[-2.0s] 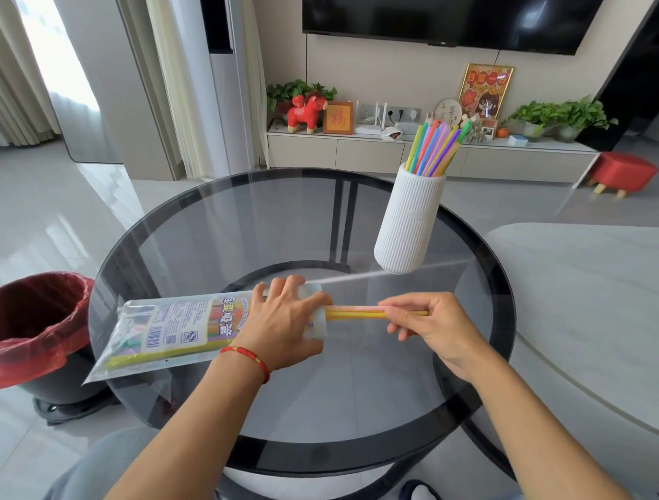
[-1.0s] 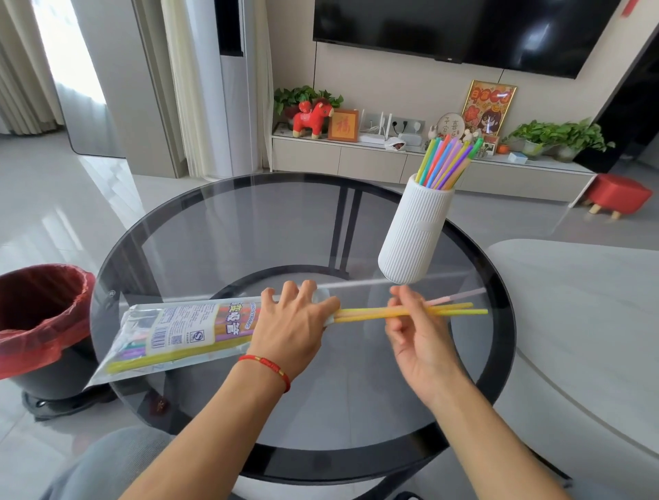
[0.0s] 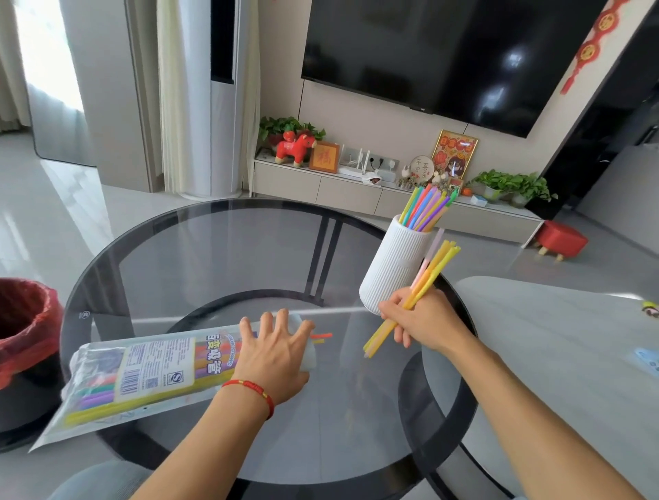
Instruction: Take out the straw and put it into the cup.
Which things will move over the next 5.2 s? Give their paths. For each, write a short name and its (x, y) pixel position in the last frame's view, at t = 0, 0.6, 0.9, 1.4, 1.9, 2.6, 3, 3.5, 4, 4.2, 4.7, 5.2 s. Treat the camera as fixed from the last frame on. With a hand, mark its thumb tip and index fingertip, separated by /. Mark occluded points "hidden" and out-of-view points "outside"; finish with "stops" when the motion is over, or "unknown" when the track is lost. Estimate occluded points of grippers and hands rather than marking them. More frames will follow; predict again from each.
clear plastic straw wrapper: (187, 369) (188, 369) (189, 370) (188, 369) (189, 368) (220, 337) (218, 339) (226, 344) (203, 352) (200, 352) (190, 362) (191, 364)
bunch of yellow and pink straws: (412, 297) (485, 169) (448, 179) (428, 205) (417, 217) hidden hidden hidden hidden hidden hidden hidden
bunch of red, blue and yellow straws: hidden hidden hidden hidden hidden hidden (331, 352) (328, 352) (326, 353) (327, 349) (330, 334) (351, 336)
left hand: (306, 366)/(308, 319) (308, 366)/(310, 318) (307, 366)/(310, 318) (308, 367)/(310, 317) (309, 366)/(310, 307) (296, 368)/(333, 296) (294, 367)/(326, 302) (309, 377)/(336, 304) (297, 368)/(322, 323) (298, 353)/(319, 333) (286, 340)/(307, 322) (289, 341)/(310, 322)
right hand: (384, 302)/(389, 319) (444, 173)/(443, 192) (421, 172)/(436, 182) (431, 161)/(460, 131) (421, 181)/(424, 167) (321, 353)/(319, 338) (330, 354)/(325, 350) (319, 366)/(315, 365) (356, 359)/(349, 352) (377, 358)/(370, 351) (431, 343)/(369, 332) (358, 327)/(359, 333)

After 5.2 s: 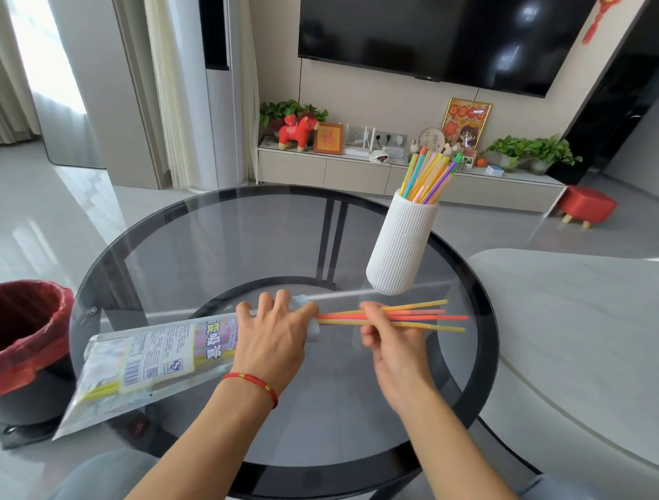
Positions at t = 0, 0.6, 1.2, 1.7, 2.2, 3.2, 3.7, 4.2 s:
bunch of red, blue and yellow straws: (355, 318) (480, 261) (431, 212) (410, 245) (418, 256) (417, 271) (537, 169) (476, 116)
left hand: (291, 326)/(312, 306) (286, 334)/(309, 302) (292, 337)/(310, 304) (294, 340)/(311, 306) (296, 340)/(313, 306) stops
right hand: (362, 308)/(363, 315) (427, 262)/(427, 272) (387, 247)/(394, 249) (383, 272)/(395, 285) (389, 266)/(400, 288) (381, 290)/(393, 306) (453, 173)/(449, 187) (433, 151)/(445, 167)

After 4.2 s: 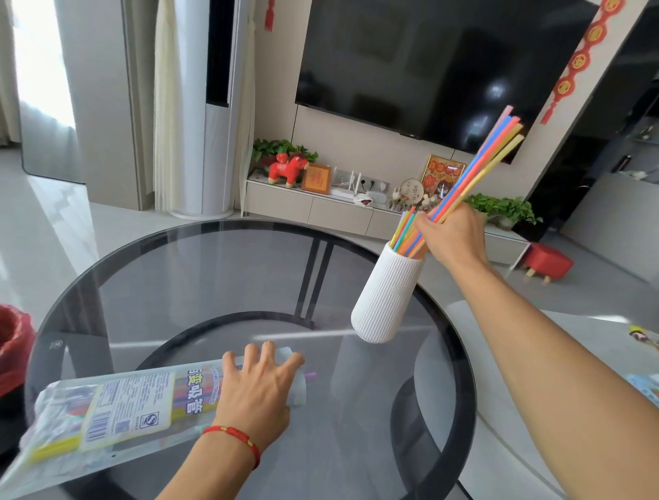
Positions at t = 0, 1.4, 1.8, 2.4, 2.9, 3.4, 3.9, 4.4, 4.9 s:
clear plastic straw wrapper: (165, 406) (165, 406) (170, 398) (233, 287) (229, 287) (185, 327) (189, 366) (191, 372) (175, 368)
bunch of red, blue and yellow straws: (461, 186) (411, 241) hidden hidden hidden hidden hidden hidden hidden
bunch of purple, yellow and pink straws: hidden hidden hidden (244, 324) (263, 343) (307, 359) (404, 372) (397, 363) (412, 329)
left hand: (281, 392)/(299, 351) (283, 392)/(299, 348) (283, 396)/(288, 319) (309, 354)/(345, 317) (292, 364)/(342, 312) (254, 384)/(304, 311) (289, 420)/(301, 313) (380, 364)/(364, 376) (331, 381)/(334, 332)
right hand: (422, 211)/(432, 227) (422, 210)/(426, 182) (428, 221)/(427, 197) (333, 363)/(327, 367) (335, 352)/(325, 358) (361, 351)/(356, 354) (460, 366)/(452, 367) (484, 342)/(443, 332) (401, 266)/(405, 306)

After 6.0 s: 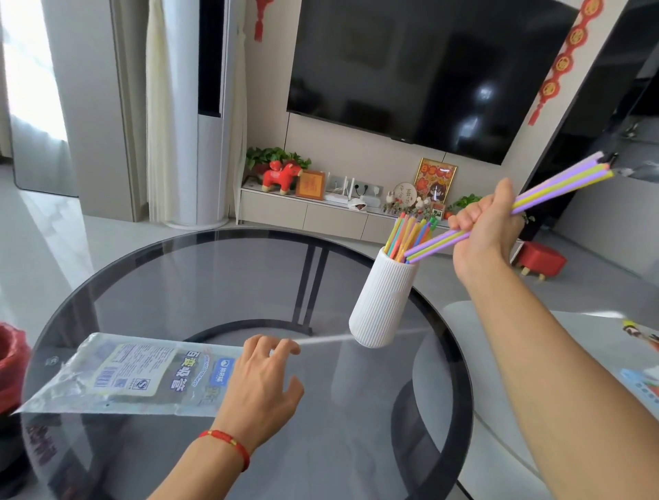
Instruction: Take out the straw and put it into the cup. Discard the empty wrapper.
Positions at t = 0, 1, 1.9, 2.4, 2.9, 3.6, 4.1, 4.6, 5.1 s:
clear plastic straw wrapper: (160, 375) (158, 374) (161, 374) (160, 377) (165, 377) (166, 372) (187, 370) (93, 350) outside
bunch of purple, yellow and pink straws: (507, 209) (425, 210) (407, 239) (406, 243) (406, 247) (411, 248) (411, 248) (411, 248) hidden
left hand: (297, 374)/(299, 349) (294, 379)/(297, 353) (293, 380)/(294, 350) (289, 386)/(290, 356) (299, 405)/(288, 349) (281, 425)/(268, 341) (264, 396)/(281, 349) (135, 397)/(140, 333) outside
right hand: (497, 181)/(488, 214) (402, 209)/(403, 217) (427, 180)/(426, 149) (430, 182)/(424, 143) (409, 231)/(405, 201) (418, 239)/(424, 213) (369, 307)/(357, 286) (200, 340)/(188, 339) outside

